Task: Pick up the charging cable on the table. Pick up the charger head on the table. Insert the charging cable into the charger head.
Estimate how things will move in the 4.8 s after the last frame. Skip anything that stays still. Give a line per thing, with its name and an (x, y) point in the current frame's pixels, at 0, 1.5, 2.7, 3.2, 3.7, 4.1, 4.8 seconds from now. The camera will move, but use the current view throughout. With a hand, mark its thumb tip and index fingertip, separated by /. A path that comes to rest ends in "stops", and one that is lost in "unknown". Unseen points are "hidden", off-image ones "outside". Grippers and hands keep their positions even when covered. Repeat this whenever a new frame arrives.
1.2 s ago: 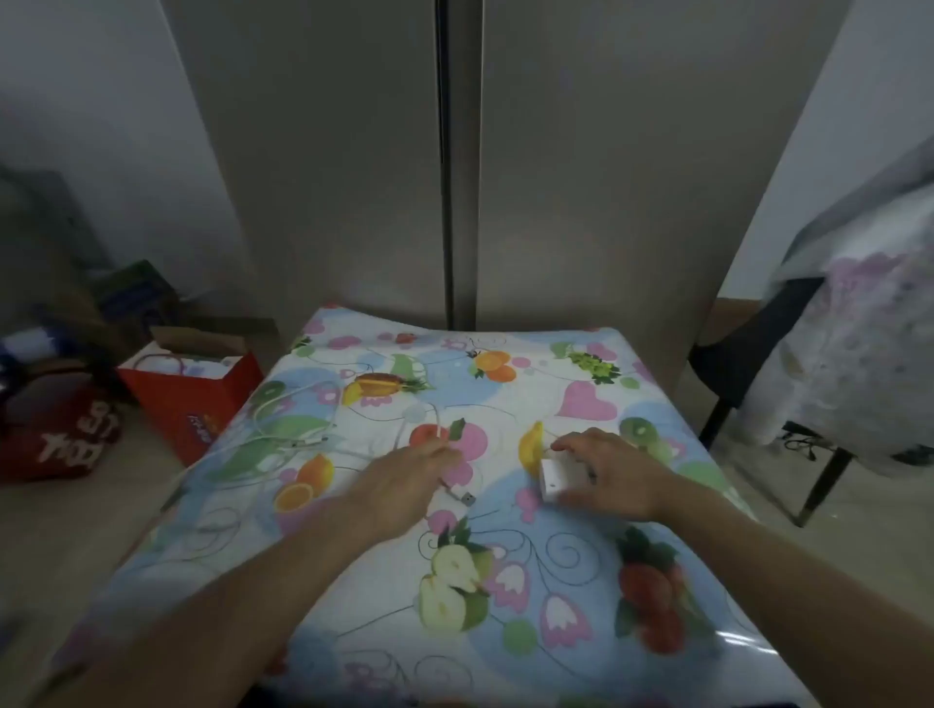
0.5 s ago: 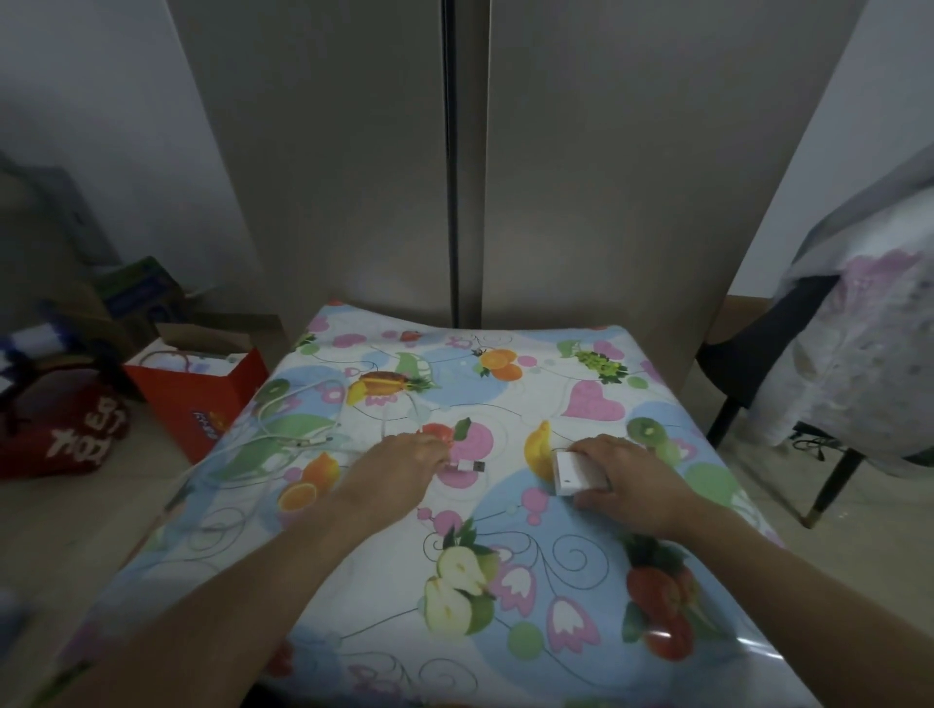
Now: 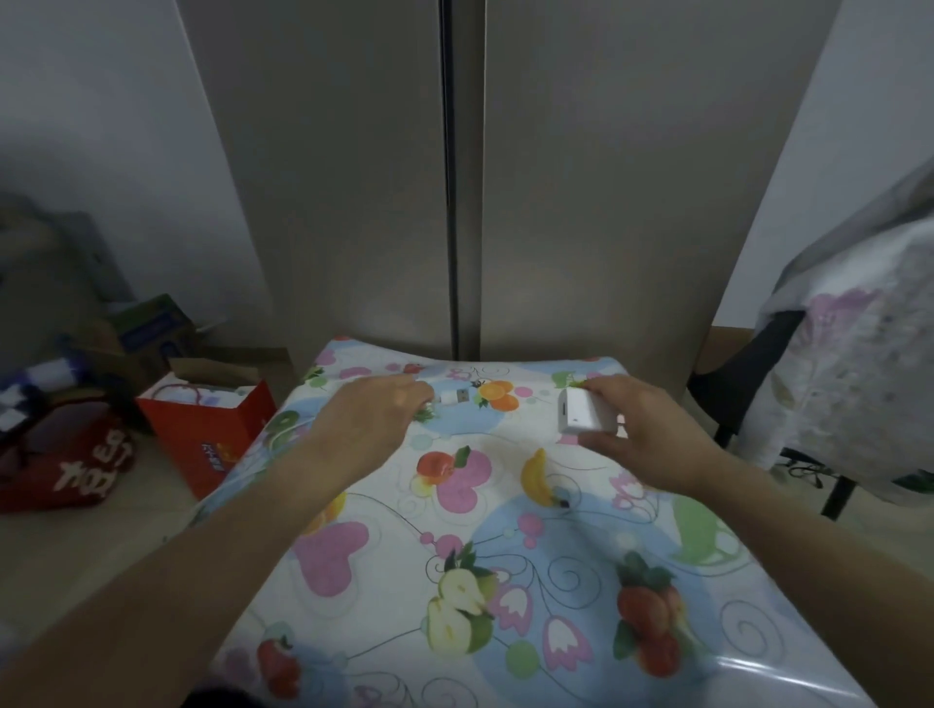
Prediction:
white USB charging cable: (445, 396) (407, 344) (437, 356) (449, 355) (444, 352) (447, 351) (452, 363)
white charger head: (585, 410) (577, 344) (526, 356) (513, 351) (496, 349) (493, 354) (495, 362)
left hand: (405, 404)/(425, 397) (370, 359)/(386, 345) (398, 369)/(418, 356) (410, 371)/(429, 354) (408, 369)/(423, 353) (416, 361)/(428, 351) (418, 379)/(428, 355)
right hand: (577, 437)/(577, 388) (568, 378)/(569, 312) (517, 391)/(516, 323) (505, 387)/(502, 320) (488, 385)/(484, 316) (481, 385)/(480, 321) (488, 392)/(487, 333)

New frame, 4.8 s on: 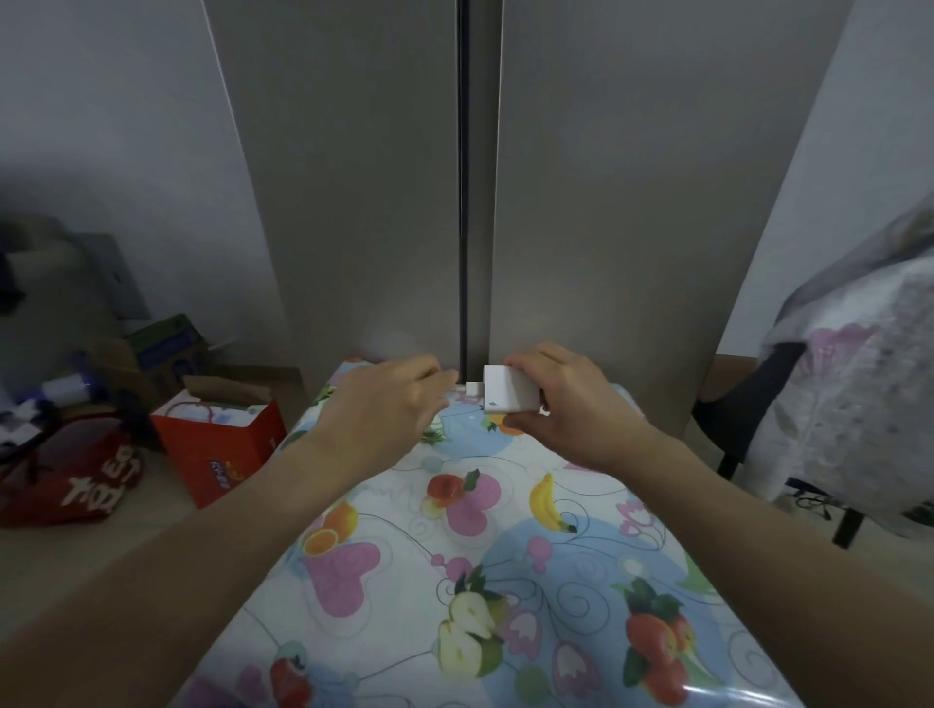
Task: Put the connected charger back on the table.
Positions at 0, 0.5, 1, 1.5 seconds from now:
white USB charging cable: (468, 388) (486, 443) (490, 501) (494, 525)
white charger head: (509, 388) (522, 440) (524, 496) (525, 523)
left hand: (435, 403)/(446, 380) (420, 459)/(428, 422) (428, 515)/(433, 489) (433, 552)/(437, 526)
right hand: (502, 417)/(502, 360) (516, 466)/(515, 417) (522, 519)/(519, 476) (526, 548)/(520, 504)

